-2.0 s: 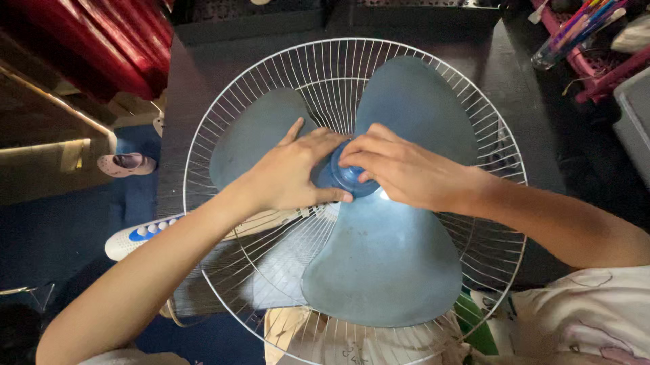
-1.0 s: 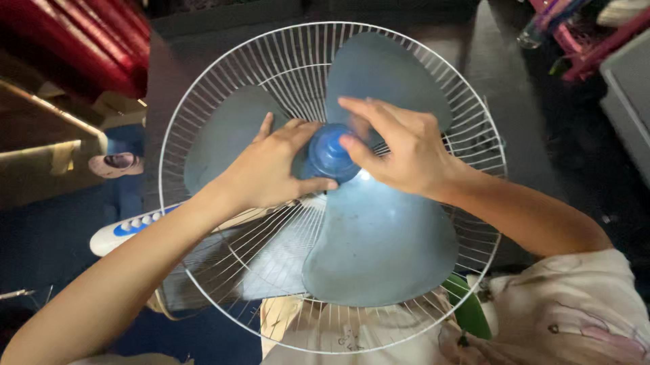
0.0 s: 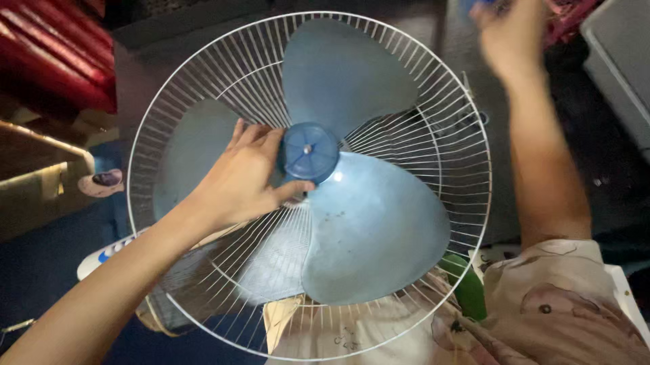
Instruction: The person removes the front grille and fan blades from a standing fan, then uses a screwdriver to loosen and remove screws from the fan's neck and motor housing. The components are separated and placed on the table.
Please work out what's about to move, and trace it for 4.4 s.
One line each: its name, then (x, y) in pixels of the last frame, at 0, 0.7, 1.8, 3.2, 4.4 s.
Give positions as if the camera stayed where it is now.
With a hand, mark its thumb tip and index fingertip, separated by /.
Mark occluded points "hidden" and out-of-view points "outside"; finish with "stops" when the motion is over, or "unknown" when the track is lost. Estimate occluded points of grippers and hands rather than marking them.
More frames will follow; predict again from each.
blue blade cap: (475, 6) (427, 80) stops
blue three-blade fan propeller: (309, 153) (304, 149) (61, 98) (186, 107) (186, 107)
white fan motor and neck: (249, 218) (249, 218) (249, 218) (259, 216) (269, 212)
left hand: (312, 194)/(282, 131) (314, 186)/(288, 147) (120, 122)/(65, 116) (183, 224)/(192, 227) (273, 256)/(280, 169)
right hand: (470, 20)/outside (349, 143)/(321, 136) (516, 143)/(533, 105) (410, 169)/(405, 123) (339, 185)/(298, 150)

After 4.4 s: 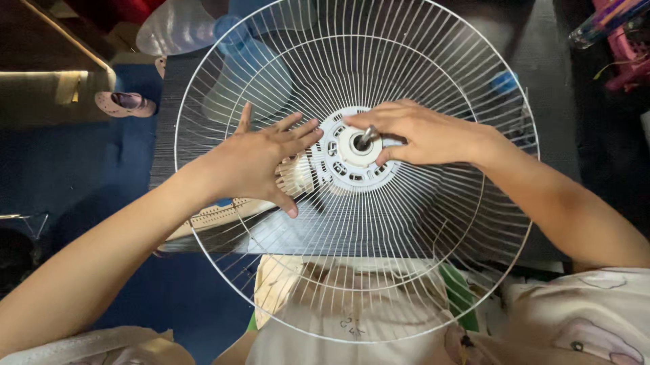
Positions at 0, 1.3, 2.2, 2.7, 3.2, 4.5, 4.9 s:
white wire fan grille: (357, 157) (364, 147) (365, 151) (365, 150) (370, 148) (304, 47) (179, 34)
white plastic lock nut: (361, 145) (369, 148) (368, 152) (370, 152) (373, 151) (518, 128) (512, 128)
left hand: (290, 220)/(322, 133) (291, 224)/(328, 135) (290, 228)/(328, 138) (289, 230)/(326, 139) (292, 229)/(329, 139) (95, 117)/(160, 82) (83, 95)/(108, 86)
right hand: (378, 168)/(347, 118) (388, 171)/(373, 81) (394, 160)/(379, 72) (396, 141)/(385, 68) (377, 188)/(361, 122) (506, 134)/(542, 112) (482, 157)/(508, 135)

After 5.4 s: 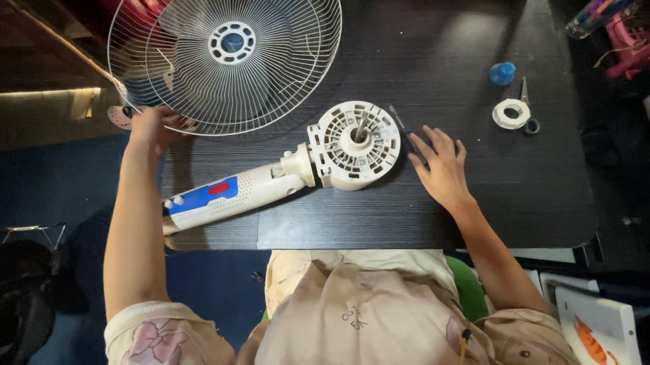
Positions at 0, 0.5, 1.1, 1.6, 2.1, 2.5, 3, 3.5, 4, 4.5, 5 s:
white wire fan grille: (230, 43) (233, 85) stops
white fan motor and neck: (300, 166) (300, 166) (309, 166) (310, 182) (333, 173) (375, 178) (369, 180) (359, 177) (361, 167) (362, 171) (362, 177)
black-handled screwdriver: (408, 134) (436, 127) (429, 160) (370, 171) (378, 192) (427, 210) (403, 173) (377, 154) (332, 171) (329, 179) (353, 199)
left hand: (170, 106)/(174, 106) (223, 139)/(183, 114) (343, 187)/(307, 147) (286, 229)/(258, 173) (315, 243)/(291, 211) (363, 250)/(343, 223) (367, 246)/(329, 225) (367, 245)/(330, 229) (369, 209)/(348, 174) (369, 220)/(353, 206) (361, 230)/(363, 217)
right hand: (411, 158)/(414, 136) (444, 146)/(454, 131) (464, 172)/(465, 187) (383, 197)/(402, 162) (408, 212)/(414, 201) (506, 255)/(464, 247) (454, 197)/(428, 208) (379, 163)/(378, 187) (320, 180)/(327, 187) (328, 194)/(328, 196) (337, 217)/(350, 225)

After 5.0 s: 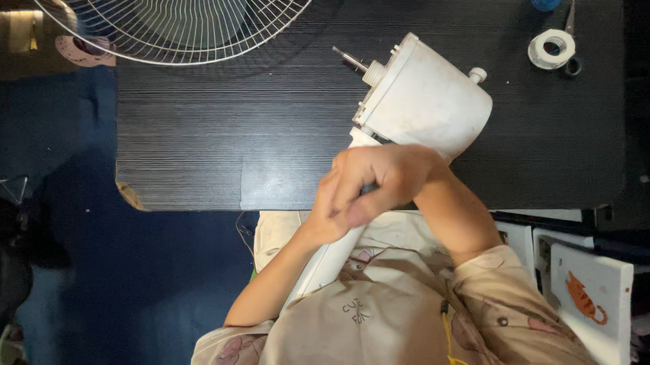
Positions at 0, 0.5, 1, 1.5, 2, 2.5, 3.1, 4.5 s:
black-handled screwdriver: (366, 189) (358, 169) (363, 155) (349, 187) (362, 176) (360, 177) (361, 187) (376, 174)
left hand: (362, 198)/(366, 182) (369, 182)/(349, 171) (366, 185)/(357, 155) (371, 185)/(354, 168) (356, 178)/(355, 163) (361, 190)/(366, 167) (369, 193)/(361, 165) (369, 181)/(361, 159)
right hand: (342, 208)/(357, 211) (332, 169)/(341, 178) (337, 179)/(356, 139) (345, 209)/(337, 180) (369, 186)/(355, 174) (386, 169)/(352, 157) (360, 198)/(351, 180) (365, 192)/(354, 169)

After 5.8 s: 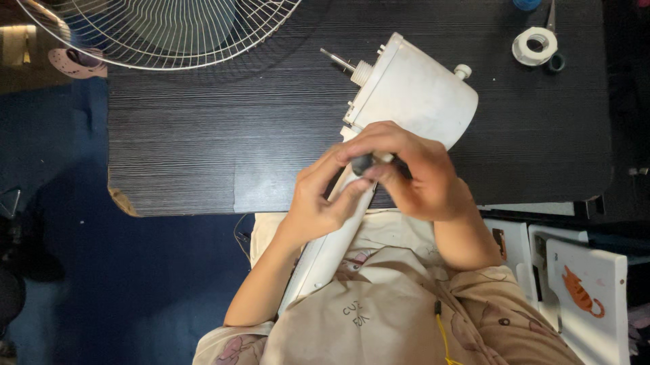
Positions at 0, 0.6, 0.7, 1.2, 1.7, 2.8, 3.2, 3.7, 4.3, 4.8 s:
white fan motor and neck: (359, 137) (360, 138) (359, 136) (362, 139) (360, 136) (362, 138) (366, 148) stops
black-handled screwdriver: (362, 164) (365, 174) (365, 170) (365, 178) (327, 182) (363, 165) (415, 144) (448, 148) (447, 151) (428, 153)
long metal bolt: hidden hidden hidden hidden hidden hidden (365, 173) (363, 172) (361, 171) (336, 160)
left hand: (366, 183)/(363, 156) (367, 180)/(361, 160) (369, 182)/(360, 158) (373, 184)/(360, 154) (370, 176)/(368, 164) (370, 185)/(359, 151) (362, 179)/(362, 164) (369, 163)/(350, 173) (362, 174)/(354, 166) (322, 149)/(319, 157)
right hand: (365, 169)/(352, 153) (357, 196)/(348, 165) (358, 179)/(352, 151) (360, 188)/(348, 166) (358, 202)/(343, 173) (365, 169)/(350, 147) (427, 149)/(430, 120) (469, 150)/(482, 116) (459, 157)/(474, 122) (441, 155)/(463, 122)

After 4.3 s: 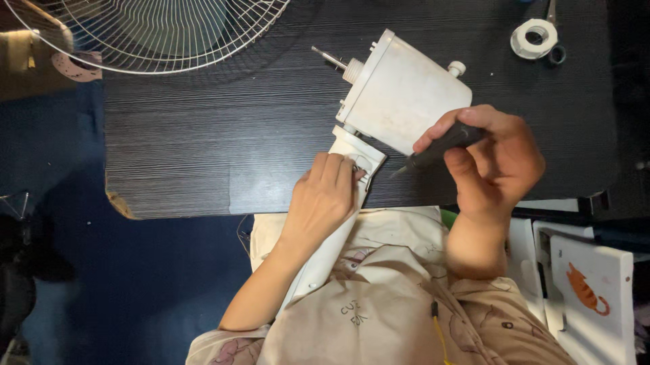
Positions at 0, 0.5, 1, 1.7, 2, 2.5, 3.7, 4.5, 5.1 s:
black-handled screwdriver: (439, 147) (419, 149) (419, 194) (424, 197) (433, 243) (411, 214) hidden (421, 66) hidden
long metal bolt: (356, 169) (331, 158) (298, 147) (346, 180) (374, 197) (387, 196) (525, 22) (528, 26) (528, 26)
small metal washer: hidden hidden (375, 186) (402, 189) (392, 221) (380, 185) hidden hidden hidden
left hand: (358, 172)/(350, 164) (317, 147)/(314, 155) (285, 129)/(306, 126) (339, 168)/(344, 161) (365, 179)/(371, 178) (373, 191)/(381, 187) (376, 185)/(342, 131) (372, 183)/(349, 136) (366, 185)/(345, 120)
right hand: (451, 152)/(465, 117) (433, 151)/(454, 117) (401, 194)/(405, 178) (401, 197)/(410, 186) (387, 224)/(407, 209) (382, 196)/(389, 183) (522, 24)/(536, 12) (323, 69)/(350, 30) (393, 47)/(425, 16)

